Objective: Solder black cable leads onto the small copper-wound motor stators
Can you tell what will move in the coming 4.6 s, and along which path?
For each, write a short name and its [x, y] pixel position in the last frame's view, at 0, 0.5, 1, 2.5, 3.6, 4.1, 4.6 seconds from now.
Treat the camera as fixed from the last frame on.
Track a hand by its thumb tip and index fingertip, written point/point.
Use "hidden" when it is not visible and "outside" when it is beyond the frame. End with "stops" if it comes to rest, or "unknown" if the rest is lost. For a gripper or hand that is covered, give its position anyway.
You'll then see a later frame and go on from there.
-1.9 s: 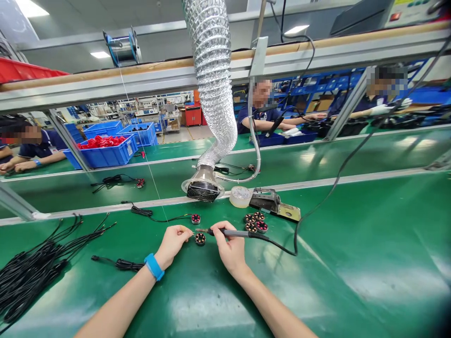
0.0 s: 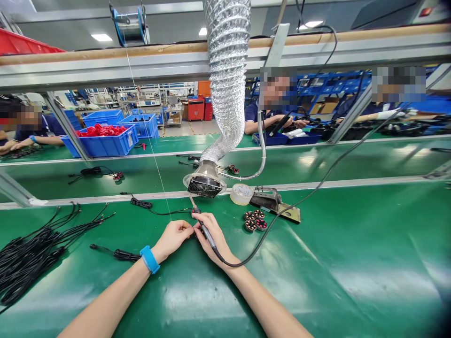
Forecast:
soldering iron with gray handle: [206, 233] [207, 236] [208, 235] [233, 235] [206, 236] [208, 237] [203, 243]
left hand: [196, 228]/[193, 234] [196, 229]/[189, 237] [193, 232]/[190, 236] [194, 232]/[190, 238] [195, 233]/[192, 237] [198, 238]/[192, 240] [198, 233]/[192, 241]
right hand: [198, 229]/[192, 216] [198, 232]/[192, 219] [200, 234]/[192, 219] [219, 225]/[214, 232] [198, 232]/[190, 219] [201, 235]/[194, 221] [200, 238]/[189, 225]

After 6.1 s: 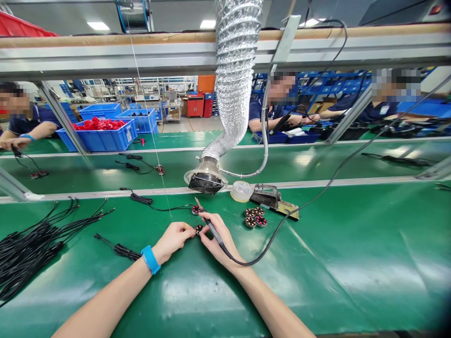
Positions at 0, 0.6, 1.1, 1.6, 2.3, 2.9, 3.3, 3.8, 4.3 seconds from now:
soldering iron with gray handle: [214, 230] [241, 231] [239, 234] [238, 235] [229, 234] [210, 232] [210, 232] [204, 232] [206, 231]
left hand: [197, 231]/[195, 235] [199, 232]/[196, 237] [200, 231]/[196, 237] [201, 231]/[196, 238] [201, 231]/[196, 237] [194, 229]/[189, 232] [194, 228]/[188, 231] [196, 228]/[193, 234] [200, 221]/[194, 229]
right hand: [205, 232]/[199, 215] [223, 219]/[218, 228] [221, 222]/[215, 235] [224, 222]/[217, 233] [215, 222]/[209, 221] [200, 234]/[194, 215] [201, 235]/[195, 215] [199, 231]/[191, 216] [201, 228]/[193, 212]

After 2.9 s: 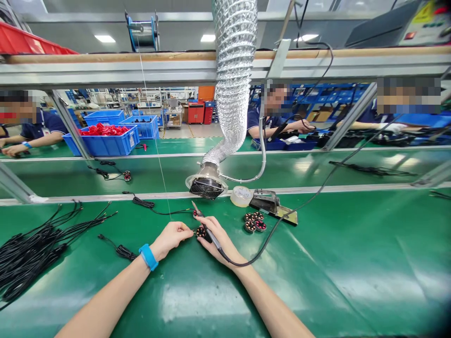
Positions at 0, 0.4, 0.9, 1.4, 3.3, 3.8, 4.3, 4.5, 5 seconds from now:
soldering iron with gray handle: [211, 236] [211, 235] [206, 235] [207, 234] [227, 219] [220, 217] [231, 228] [229, 229] [229, 225]
thin solder wire: [155, 141] [155, 139] [155, 141] [159, 150] hidden hidden hidden [150, 175] [147, 175]
copper-wound motor stator: [201, 232] [201, 231] [197, 232] [193, 225] [160, 171] [167, 173] [173, 175] [169, 177] [162, 175]
bundled black cable: [125, 253] [125, 253] [125, 253] [125, 253] hidden hidden [153, 196] [146, 206] [147, 193]
left hand: [196, 232]/[190, 235] [196, 231]/[190, 234] [198, 231]/[195, 237] [202, 224]/[196, 232] [175, 176]/[172, 173] unknown
right hand: [201, 238]/[196, 218] [202, 239]/[196, 218] [201, 234]/[193, 219] [203, 231]/[195, 215] [227, 210]/[224, 210] [215, 211]/[215, 208] [224, 214]/[220, 215] stops

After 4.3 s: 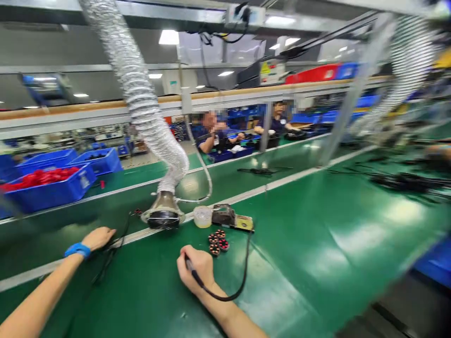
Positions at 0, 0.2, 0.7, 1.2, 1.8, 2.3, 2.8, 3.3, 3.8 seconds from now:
soldering iron with gray handle: [192, 270] [190, 272] [190, 267] [189, 262] [194, 268] [184, 277] [186, 276] [183, 269] [184, 276]
thin solder wire: hidden [100, 228] [99, 227] [110, 222] [123, 217] [115, 226] [113, 226] [109, 229] [107, 233]
copper-wound motor stator: [137, 213] [135, 216] [127, 216] [108, 220] stops
bundled black cable: [109, 252] [101, 269] [104, 248] [85, 242] [61, 234] stops
left hand: [116, 229]/[109, 241] [119, 246]/[109, 253] [100, 257]/[99, 255] [98, 211]/[97, 204] [144, 259]/[148, 263] [132, 253]/[137, 254] [127, 250]/[133, 249] [124, 250]/[131, 249] [123, 254]/[131, 253]

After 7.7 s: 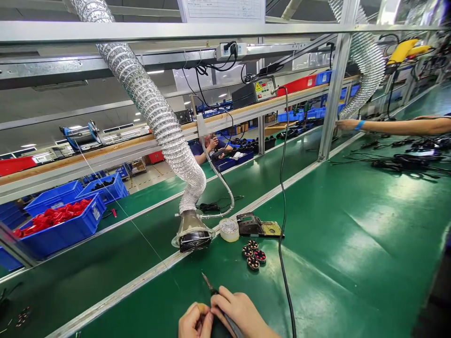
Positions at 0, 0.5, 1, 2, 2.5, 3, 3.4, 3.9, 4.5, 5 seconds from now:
soldering iron with gray handle: [224, 315] [225, 316] [237, 309] [273, 269] [268, 268] [264, 268] [273, 285] [279, 295] [262, 320] [250, 313]
thin solder wire: hidden hidden [132, 223] [137, 275] [152, 247] [164, 227] [150, 239] [118, 256] [135, 224] [133, 225]
bunch of bundled black cables: [209, 207] [209, 207] [209, 207] [209, 207] [192, 225] [175, 241] [163, 254] outside outside outside
copper-wound motor stator: [253, 264] [253, 264] [253, 264] [257, 267] [258, 268] [258, 269] [257, 271] [261, 283] [244, 305] [233, 309]
right hand: [214, 305]/[214, 309] [215, 306]/[215, 312] [222, 293]/[220, 297] [266, 274]/[258, 262] unknown

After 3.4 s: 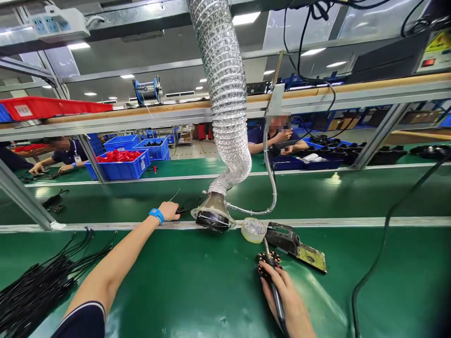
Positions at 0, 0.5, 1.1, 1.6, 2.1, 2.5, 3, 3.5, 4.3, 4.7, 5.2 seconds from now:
soldering iron with gray handle: [275, 289] [276, 299] [246, 302] [237, 291] [220, 281] [219, 281] [220, 278] [219, 275] [220, 277] [221, 275] [223, 274]
thin solder wire: [175, 195] [149, 196] [167, 179] [165, 178] [162, 176] [159, 177] [163, 174] [161, 178] [164, 180] [162, 182] [164, 185]
bunch of bundled black cables: [181, 210] [129, 294] [119, 306] [129, 305] [127, 308] stops
copper-wound motor stator: [263, 269] [261, 280] [234, 282] [223, 279] [208, 271] [208, 271] [210, 269] [211, 268] [211, 268] [212, 268] [214, 266]
left hand: [179, 216]/[176, 214] [132, 295]/[131, 289] [185, 275]/[182, 276] [207, 314]/[201, 316] [202, 267]/[202, 274] [205, 273]/[201, 275] [206, 265]/[205, 271] [208, 272]/[204, 277] [209, 263]/[206, 266] [207, 270]/[205, 274] [202, 259]/[202, 268]
right hand: [265, 280]/[260, 264] [258, 286]/[261, 267] [236, 296]/[233, 270] [225, 287]/[221, 263] [209, 278]/[204, 258] [209, 278]/[205, 257] [210, 276]/[205, 257] [210, 276]/[207, 256] [211, 276]/[207, 256] [211, 275]/[208, 255] [214, 273]/[210, 251]

